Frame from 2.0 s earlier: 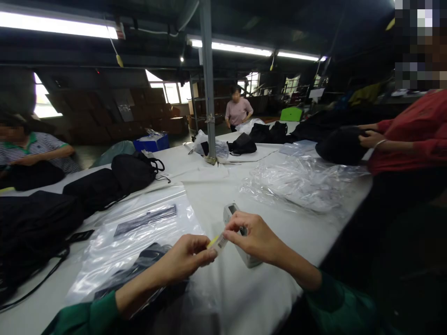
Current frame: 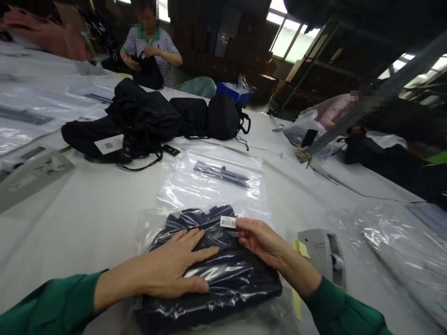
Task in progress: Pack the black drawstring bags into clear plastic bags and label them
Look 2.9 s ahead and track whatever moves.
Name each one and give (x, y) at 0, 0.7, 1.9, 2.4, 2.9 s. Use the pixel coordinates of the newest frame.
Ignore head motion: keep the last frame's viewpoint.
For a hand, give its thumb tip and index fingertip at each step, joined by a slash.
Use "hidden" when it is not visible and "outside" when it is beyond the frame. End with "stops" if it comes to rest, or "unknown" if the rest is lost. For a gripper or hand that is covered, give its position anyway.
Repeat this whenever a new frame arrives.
white barcode label: (228, 222) (206, 229) (210, 233) (207, 242) (205, 241)
left hand: (207, 287)/(218, 246) (200, 302)/(216, 249) (197, 301)/(211, 245) (194, 285)/(214, 245) (192, 285)/(213, 245)
right hand: (234, 220)/(238, 223) (212, 225)/(222, 225) (214, 229)/(219, 235) (210, 238)/(213, 247) (216, 255)/(201, 245)

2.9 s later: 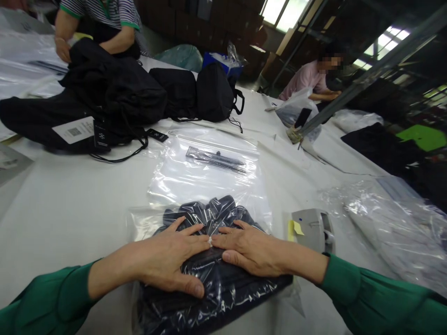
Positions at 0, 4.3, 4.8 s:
black drawstring bag: (115, 79) (131, 85) (158, 177)
left hand: (202, 296)/(220, 244) (105, 58)/(107, 62) unknown

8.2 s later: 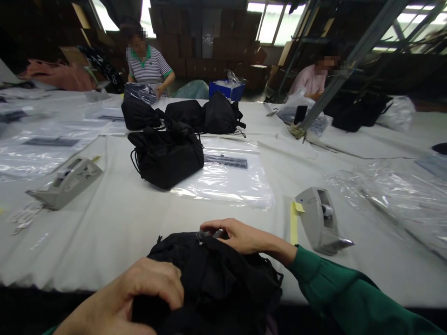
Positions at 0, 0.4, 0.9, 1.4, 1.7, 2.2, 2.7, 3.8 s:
black drawstring bag: (213, 282) (213, 278) (217, 272) (207, 279) (208, 284) (206, 272) (216, 256) (226, 249)
left hand: outside/(180, 312) outside/(174, 330) (198, 259)/(199, 226) (190, 221)/(199, 214) (208, 239)/(220, 232) (176, 244)/(200, 221) unknown
right hand: (209, 242)/(198, 232) (203, 240)/(197, 234) (201, 222)/(209, 236) (221, 248)/(213, 252) (230, 249)/(214, 244) (237, 260)/(218, 241) (236, 207)/(231, 220) (231, 216)/(233, 221)

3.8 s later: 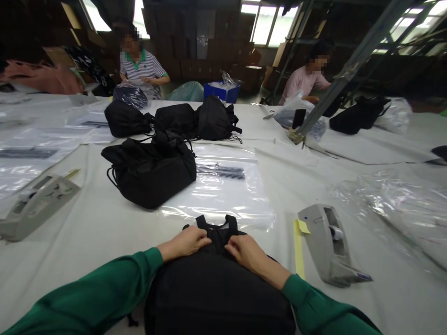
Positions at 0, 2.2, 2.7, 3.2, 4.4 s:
black drawstring bag: (218, 288) (190, 225) (194, 232) (198, 242) (220, 222)
black drawstring bag: (154, 172) (154, 172) (133, 154) (131, 166) (131, 166)
left hand: (212, 239)/(206, 245) (220, 204)/(220, 195) (174, 167)/(178, 163) (219, 245)/(212, 246) (209, 197)/(210, 202)

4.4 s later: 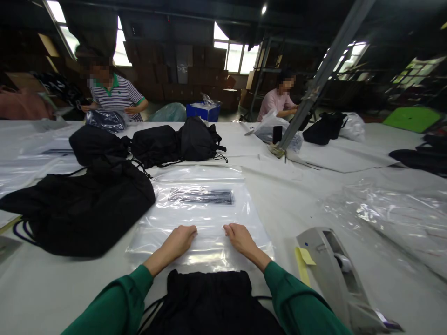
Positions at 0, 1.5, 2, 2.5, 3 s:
clear plastic bag: (201, 219) (203, 226) (208, 226) (206, 243) (205, 253)
right hand: (226, 224)/(226, 235) (260, 229)/(263, 229) (259, 227)/(264, 233) (253, 291)/(257, 299) (276, 298)/(262, 297)

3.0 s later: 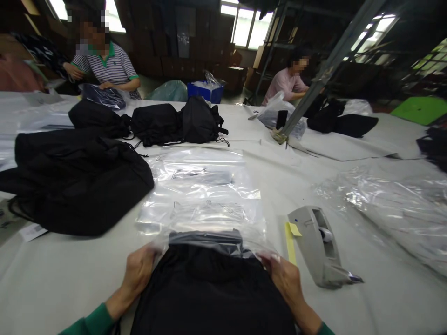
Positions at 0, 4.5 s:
black drawstring bag: (210, 290) (192, 296)
clear plastic bag: (208, 221) (200, 314)
left hand: (154, 255)/(156, 265) outside

